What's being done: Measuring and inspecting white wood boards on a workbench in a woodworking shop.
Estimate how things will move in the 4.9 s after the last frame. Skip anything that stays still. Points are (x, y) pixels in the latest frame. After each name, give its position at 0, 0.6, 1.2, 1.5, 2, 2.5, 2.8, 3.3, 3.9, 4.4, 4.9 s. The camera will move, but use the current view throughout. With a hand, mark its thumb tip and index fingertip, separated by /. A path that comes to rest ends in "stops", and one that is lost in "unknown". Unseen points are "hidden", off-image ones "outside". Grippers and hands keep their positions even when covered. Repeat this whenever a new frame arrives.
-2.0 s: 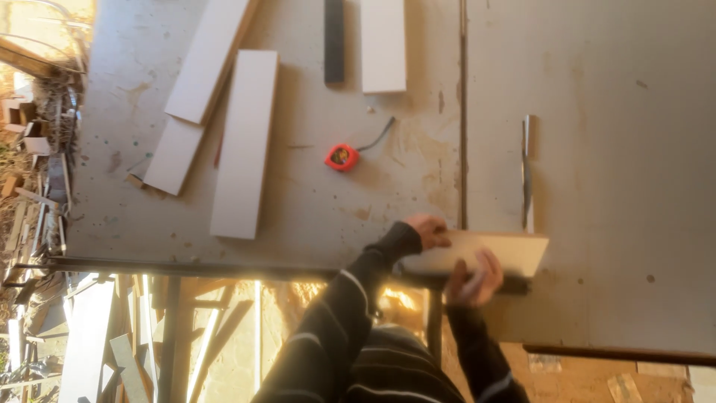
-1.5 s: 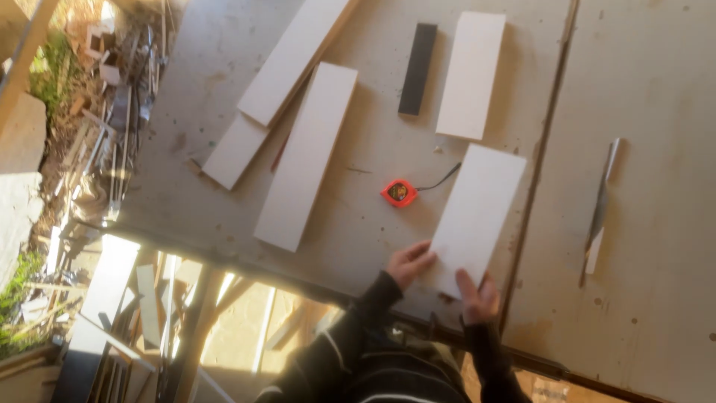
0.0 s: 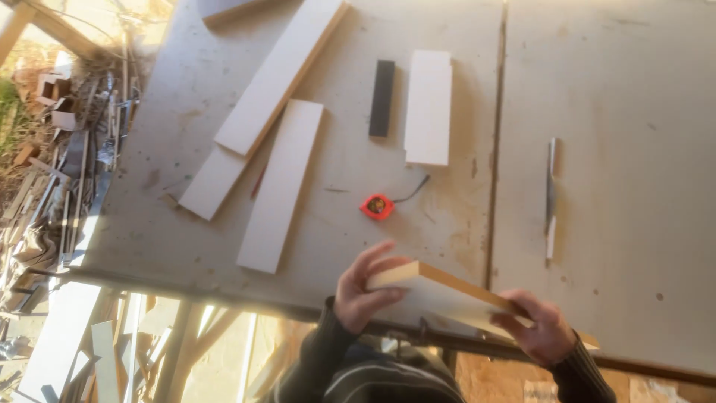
white wood board: (470, 300) (520, 352) (519, 331) (560, 286) (569, 258) (582, 251) (595, 257) (580, 258) (568, 271) (587, 274) (588, 257)
gray sliding saw table: (313, 151) (313, 151) (313, 151) (313, 151) (313, 151) (313, 151) (313, 151) (313, 151) (313, 151) (375, 143) (386, 161)
left hand: (393, 289)/(382, 235) (452, 367)/(473, 321) (427, 324)/(444, 289) (429, 261)/(444, 268) (461, 248)/(462, 239) (480, 283)/(494, 242) (476, 281)/(497, 244) (470, 275)/(502, 246) (461, 246)/(468, 237) (458, 259)/(464, 238) (475, 301)/(487, 242)
right hand: (496, 310)/(500, 295) (540, 337)/(527, 345) (532, 324)/(520, 322) (537, 295)/(538, 294) (541, 286)/(541, 286) (561, 228)/(576, 229) (577, 219)/(586, 224) (536, 254)/(549, 245) (505, 260)/(521, 246) (512, 259)/(524, 241) (501, 246)/(518, 226)

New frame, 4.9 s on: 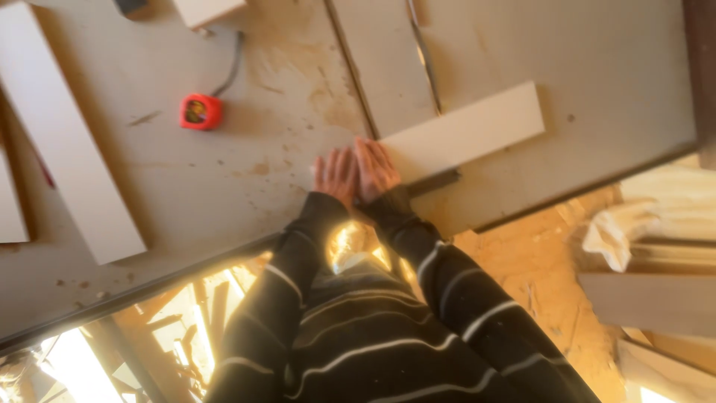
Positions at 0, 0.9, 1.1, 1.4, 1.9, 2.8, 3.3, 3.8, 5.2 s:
white wood board: (442, 137) (435, 132) (434, 128) (435, 127) (402, 137) (398, 119) outside outside outside
white wood board: (69, 134) (69, 134) (69, 134) (69, 134) (69, 134) (69, 134) (69, 134) (69, 134) (20, 154)
small white board offcut: hidden hidden hidden hidden (497, 83) (507, 3) (529, 78) (411, 185) hidden
gray sliding saw table: (173, 140) (210, 149) (214, 144) (216, 133) (197, 117) (137, 124) stops
left hand: (370, 224)/(355, 157) (376, 198)/(356, 141) (374, 196)/(355, 140) (374, 193)/(357, 135) (368, 193)/(353, 131) (356, 131)/(357, 124) outside (364, 215)/(355, 185) (132, 231)/(66, 229)
right hand: (357, 166)/(362, 136) (359, 148)/(359, 125) (359, 145)/(358, 122) (359, 144)/(358, 121) (359, 145)/(364, 117) (544, 37)/outside (524, 133)/(545, 96) (422, 263)/(424, 225) (266, 281)/(265, 258)

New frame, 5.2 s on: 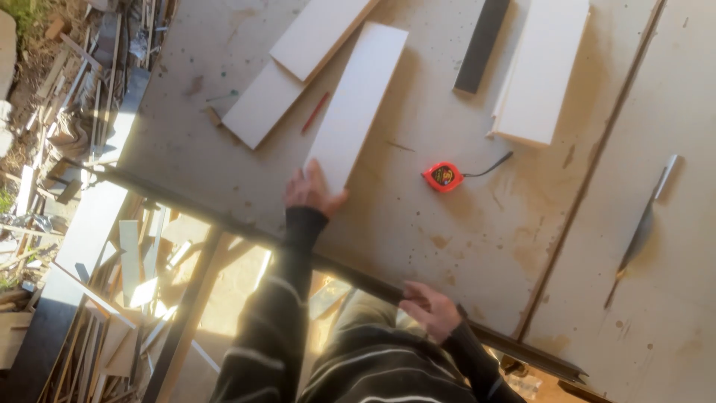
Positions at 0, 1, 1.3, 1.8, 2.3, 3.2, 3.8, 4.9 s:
white wood board: (356, 110) (403, 313) (408, 317) (418, 293) (456, 279) (559, 321) (597, 333) (603, 333)
gray sliding saw table: (375, 140) (375, 140) (375, 140) (375, 140) (375, 140) (375, 140) (375, 140) (391, 146)
left hand: (345, 194)/(310, 159) (366, 362)/(329, 322) (372, 374)/(332, 343) outside/(458, 366) (366, 246)/(370, 229) (445, 286)/(454, 246) (469, 286)/(486, 281) (498, 325)/(532, 275)
right hand: (404, 305)/(407, 284) (420, 385)/(416, 373) (426, 398)/(421, 377) outside (481, 309)/(485, 285) (523, 313)/(565, 298) (539, 303)/(567, 293) (555, 307)/(580, 291)

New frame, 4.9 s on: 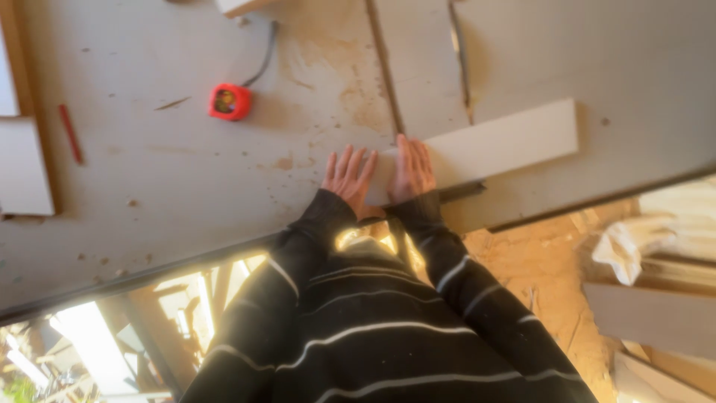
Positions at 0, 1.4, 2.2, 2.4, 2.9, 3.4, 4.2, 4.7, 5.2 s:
white wood board: (464, 154) (447, 127) (422, 147) (411, 163) (304, 85) outside stops
long white wood board: (7, 73) (7, 73) (7, 73) (7, 73) (7, 73) (7, 73) outside (50, 228) (334, 310)
gray sliding saw table: (190, 134) (271, 148) (226, 157) (28, 265) stops
left hand: (382, 214)/(372, 153) (402, 192)/(391, 134) (385, 181)/(374, 131) (377, 182)/(364, 175) (289, 130)/(294, 126) (148, 115)/(142, 116) (138, 134)/(121, 149) (218, 251)/(210, 246) (216, 308)/(206, 285)
right hand: (402, 165)/(404, 136) (396, 138)/(400, 117) (401, 153)/(401, 133) (398, 182)/(404, 167) (340, 166)/(335, 159) (289, 59)/(285, 72) (174, 145)/(167, 143) (228, 234)/(223, 223) (462, 234)/(464, 226)

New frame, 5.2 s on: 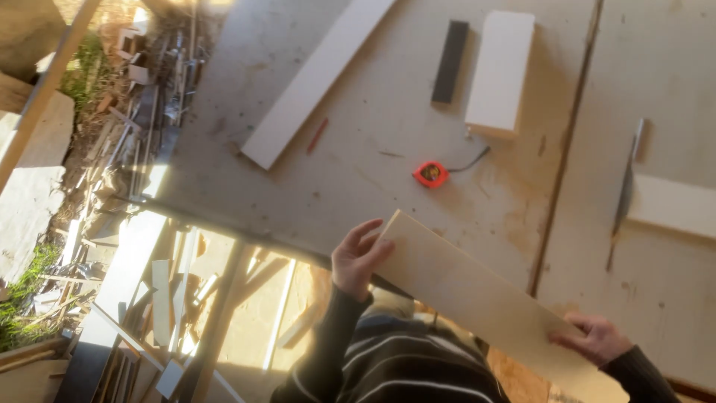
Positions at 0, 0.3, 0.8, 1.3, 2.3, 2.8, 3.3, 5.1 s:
long white wood board: (492, 302) (505, 328) (505, 324) (518, 314) (553, 267) (531, 273) (567, 291) (601, 334)
left hand: (386, 243)/(381, 224) (400, 279)/(400, 257) (406, 312)/(408, 268) (421, 305)/(426, 274) (427, 288)/(446, 278) (425, 296)/(449, 271) (431, 273)/(433, 262) unknown
right hand: (553, 339)/(555, 335) (559, 342)/(562, 339) (561, 329)/(556, 323) (561, 304)/(566, 306) (512, 295)/(580, 303) (522, 296)/(595, 309) (537, 309)/(632, 334) (529, 334)/(550, 335)

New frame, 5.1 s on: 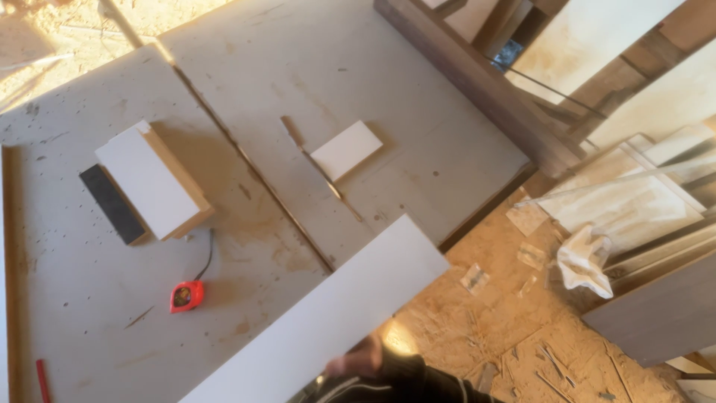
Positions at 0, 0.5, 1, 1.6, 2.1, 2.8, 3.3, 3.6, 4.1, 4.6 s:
long white wood board: (319, 325) (304, 297) (331, 297) (150, 274) (271, 294) (273, 308) (265, 313) (255, 311) (252, 311) (248, 308)
gray sliding saw table: (134, 241) (134, 241) (134, 241) (134, 241) (134, 241) (34, 333) (112, 290) (100, 300) (81, 309) (85, 302)
right hand: (322, 364)/(320, 354) (352, 283)/(345, 283) (392, 281)/(381, 268) (237, 319)/(204, 253) (284, 325)/(243, 304) (270, 299)/(264, 279) (283, 293)/(261, 280) (276, 286)/(261, 272) (272, 279)/(260, 268) (268, 276)/(258, 265)

